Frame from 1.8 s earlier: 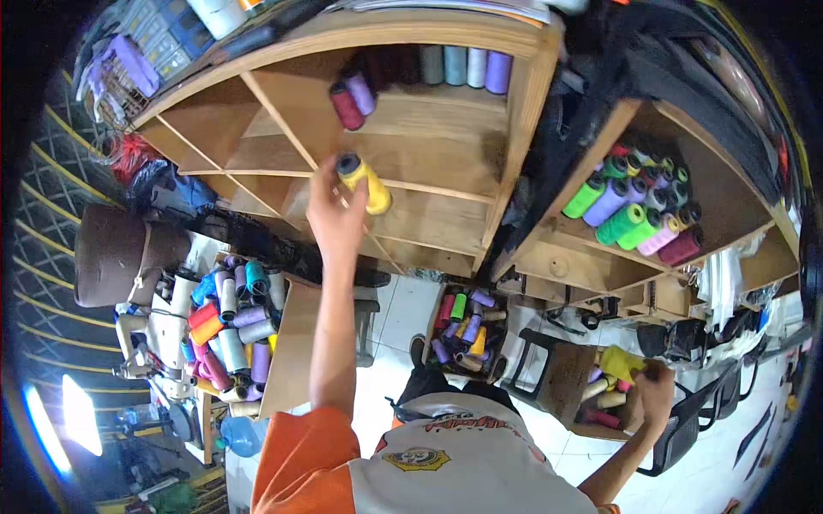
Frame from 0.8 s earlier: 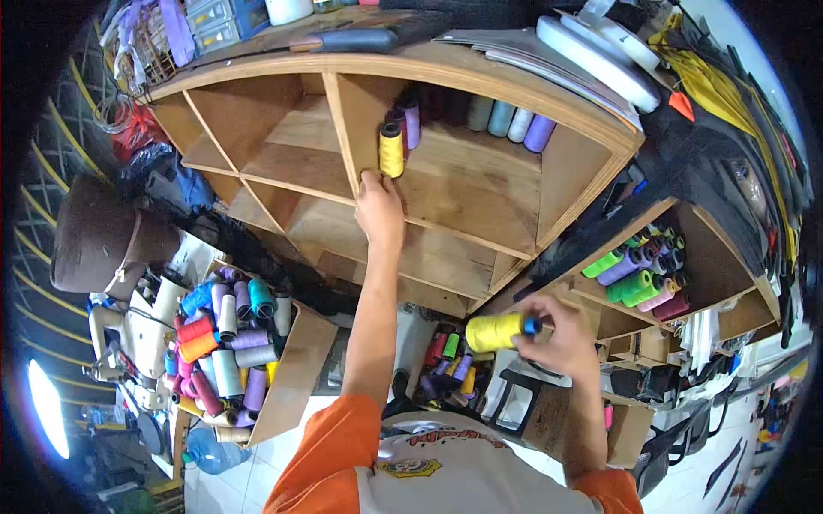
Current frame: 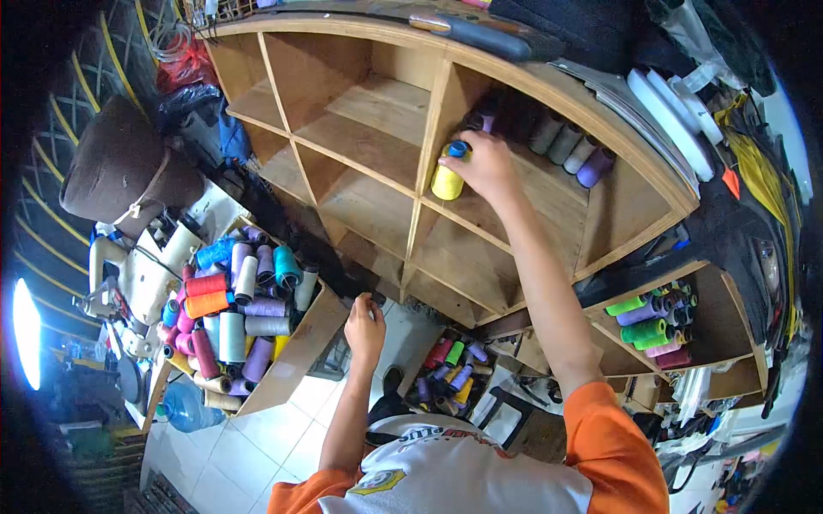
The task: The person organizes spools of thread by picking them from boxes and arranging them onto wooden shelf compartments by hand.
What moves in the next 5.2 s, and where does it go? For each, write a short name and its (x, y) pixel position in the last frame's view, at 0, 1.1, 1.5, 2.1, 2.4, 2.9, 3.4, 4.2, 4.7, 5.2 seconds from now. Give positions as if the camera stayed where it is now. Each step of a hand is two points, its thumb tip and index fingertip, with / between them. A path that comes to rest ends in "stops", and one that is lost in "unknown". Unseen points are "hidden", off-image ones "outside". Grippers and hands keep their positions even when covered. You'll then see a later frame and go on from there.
pink thread spool: hidden (586, 441) (583, 455) (546, 416) (552, 408) (598, 359) (537, 299) (502, 312) (461, 314) (429, 277)
cream thread spool with lime core: hidden (567, 458) (563, 457) (558, 457) (582, 451) (656, 413) (631, 338) (587, 338) (550, 311) (536, 193)
left hand: (375, 307)/(368, 296) (584, 436)/(589, 435) (589, 452)/(595, 440) (575, 428)/(575, 418) (582, 433)/(580, 423) (647, 414)/(654, 390) (619, 353)/(611, 333) (570, 366)/(563, 338) (532, 348)/(528, 317) (477, 292)/(465, 263)
right hand: (443, 161)/(458, 142) (586, 449)/(602, 441) (596, 453)/(596, 453) (565, 452)/(563, 458) (589, 454)/(582, 460) (673, 422)/(654, 420) (643, 379)/(635, 373) (583, 371)/(578, 366) (570, 331)/(558, 305) (534, 208)/(545, 199)

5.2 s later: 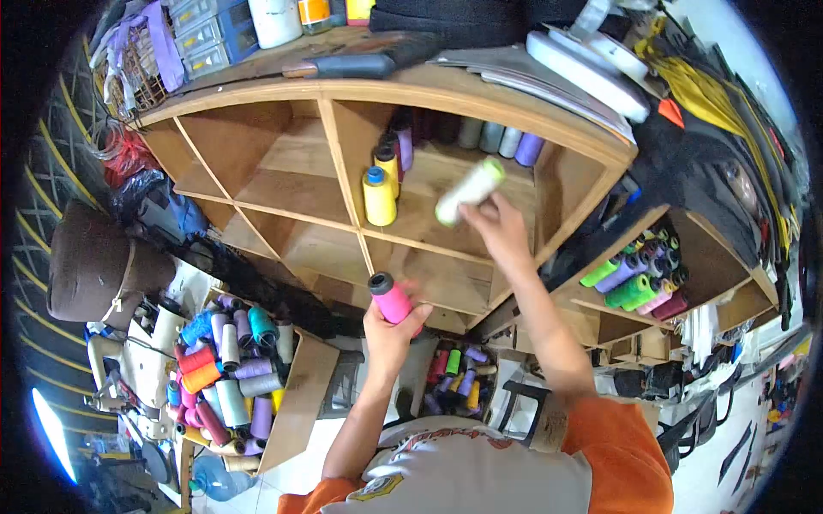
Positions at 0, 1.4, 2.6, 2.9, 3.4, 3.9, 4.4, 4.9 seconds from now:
pink thread spool: (392, 302) (421, 265) (449, 136) stops
cream thread spool with lime core: (469, 191) (436, 130) stops
beige thread spool with black core: (602, 437) (602, 437) (602, 437) (602, 437) (598, 439) (617, 426) (604, 400) (561, 407)
left hand: (427, 309)/(410, 284) (436, 264)/(418, 242) (471, 346)/(477, 330) (560, 384)/(569, 377) (623, 430)/(627, 427) (616, 426)/(626, 406) (614, 400)/(614, 378) (576, 387)/(576, 384)
right hand: (462, 210)/(475, 196) (421, 292)/(418, 265) (462, 253)/(466, 242) (607, 395)/(609, 388) (611, 430)/(606, 441) (628, 423)/(628, 430) (608, 407)/(620, 414) (588, 403)/(606, 406)

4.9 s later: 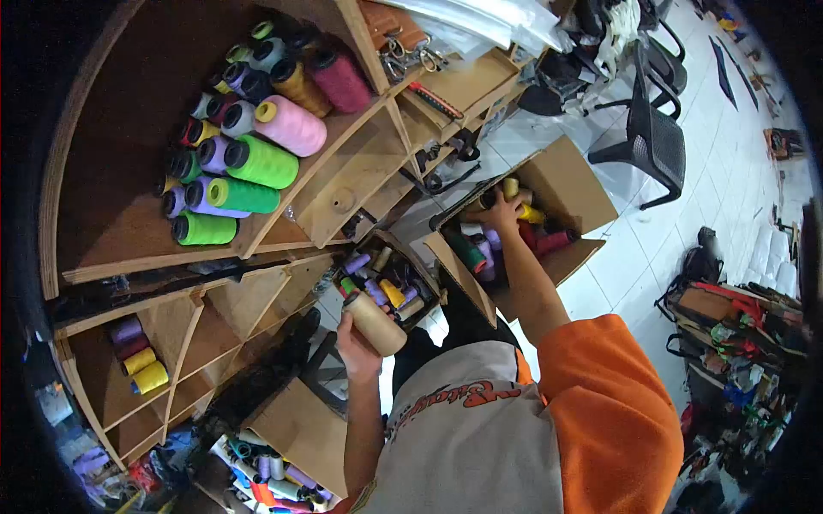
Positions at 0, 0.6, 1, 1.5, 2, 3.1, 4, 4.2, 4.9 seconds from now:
beige thread spool with black core: (374, 324) (371, 326) (371, 326) (324, 358) (205, 439) (209, 452) (183, 460) (193, 459) (188, 450)
mustard gold thread spool: (511, 189) (504, 193) (514, 190) (410, 277) (218, 397) (214, 414) (132, 349) (114, 276) (121, 270)
tan brown thread spool: (481, 206) (480, 205) (492, 202) (441, 299) (208, 385) (116, 282) stops
left hand: (344, 315)/(359, 293) (344, 314)/(363, 300) (346, 312)/(361, 297) (344, 340)/(364, 296) (221, 424)/(215, 388) (224, 437)/(213, 409) (200, 444)/(185, 415) (211, 444)/(192, 410) (202, 431)/(194, 403)
right hand: (468, 215)/(499, 188) (470, 214)/(496, 197) (492, 203)/(513, 194) (454, 317)/(426, 277) (217, 402)/(207, 370) (122, 283)/(115, 269) (143, 366)/(136, 341) (120, 292)/(116, 263) (134, 276)/(130, 262)

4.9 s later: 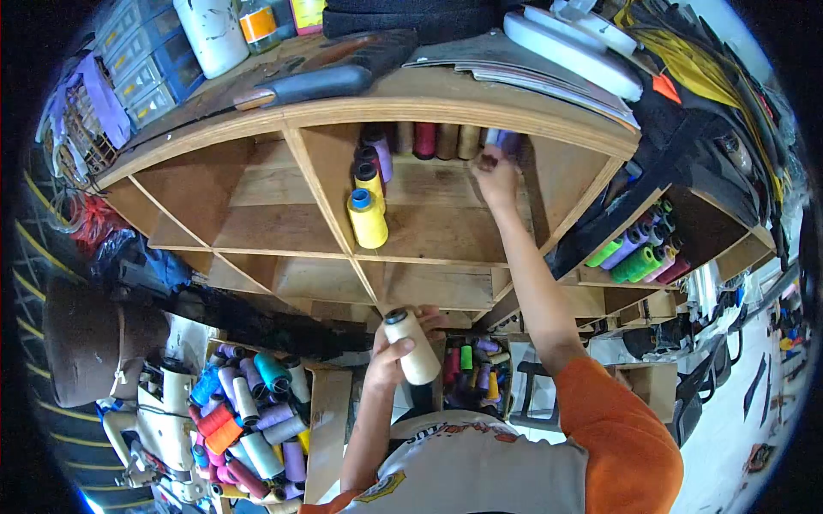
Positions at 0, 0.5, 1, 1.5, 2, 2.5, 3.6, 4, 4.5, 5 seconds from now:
beige thread spool with black core: (411, 346) (491, 193) (492, 141) stops
slim lavender thread spool: hidden hidden hidden hidden (634, 393) (634, 393) (590, 358) (574, 365) (574, 360) (587, 357)
large lavender thread spool: (609, 407) (609, 407) (609, 407) (609, 407) (609, 407) (609, 407) hidden hidden hidden (658, 385)
dark green thread spool with red core: (599, 389) (599, 389) (599, 389) (599, 389) (599, 389) (599, 389) (599, 389) (588, 408) (608, 402) (677, 393)
left hand: (413, 342)/(421, 309) (474, 269)/(423, 217) (448, 318)/(413, 271) (527, 340)/(530, 332) (639, 386)/(639, 384) (637, 380)/(636, 379) (613, 373)/(604, 368) (597, 380)/(588, 374) (597, 377)/(588, 366) (607, 374)/(607, 361)
right hand: (473, 163)/(483, 154) (475, 222)/(486, 199) (478, 147)/(498, 137) (527, 299)/(524, 291) (628, 395)/(636, 394) (610, 385)/(612, 378) (582, 392)/(590, 393) (577, 411)/(579, 405) (597, 415)/(598, 408) (662, 419)/(660, 381)

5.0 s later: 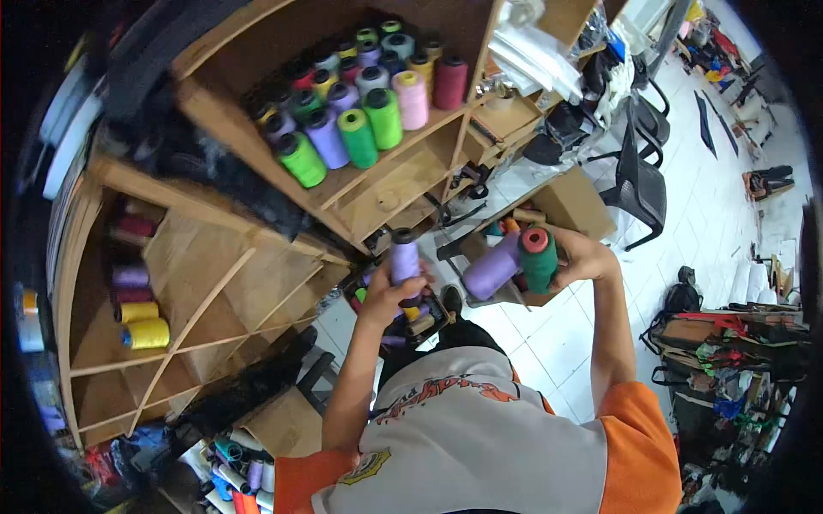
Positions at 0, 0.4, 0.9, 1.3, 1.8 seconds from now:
slim lavender thread spool: (405, 263) (319, 324) (241, 375) (250, 372) (247, 380)
large lavender thread spool: (492, 267) (302, 363) (224, 399) (233, 394) (226, 402)
dark green thread spool with red core: (539, 260) (317, 341) (174, 327) (171, 180) (180, 172)
left hand: (421, 283)/(420, 262) (324, 363)/(323, 328) (246, 408)/(245, 374) (256, 406)/(248, 370) (252, 414)/(244, 377)
right hand: (550, 292)/(521, 237) (371, 352)/(333, 307) (202, 337)/(192, 294) (178, 201)/(186, 169) (183, 190)/(201, 167)

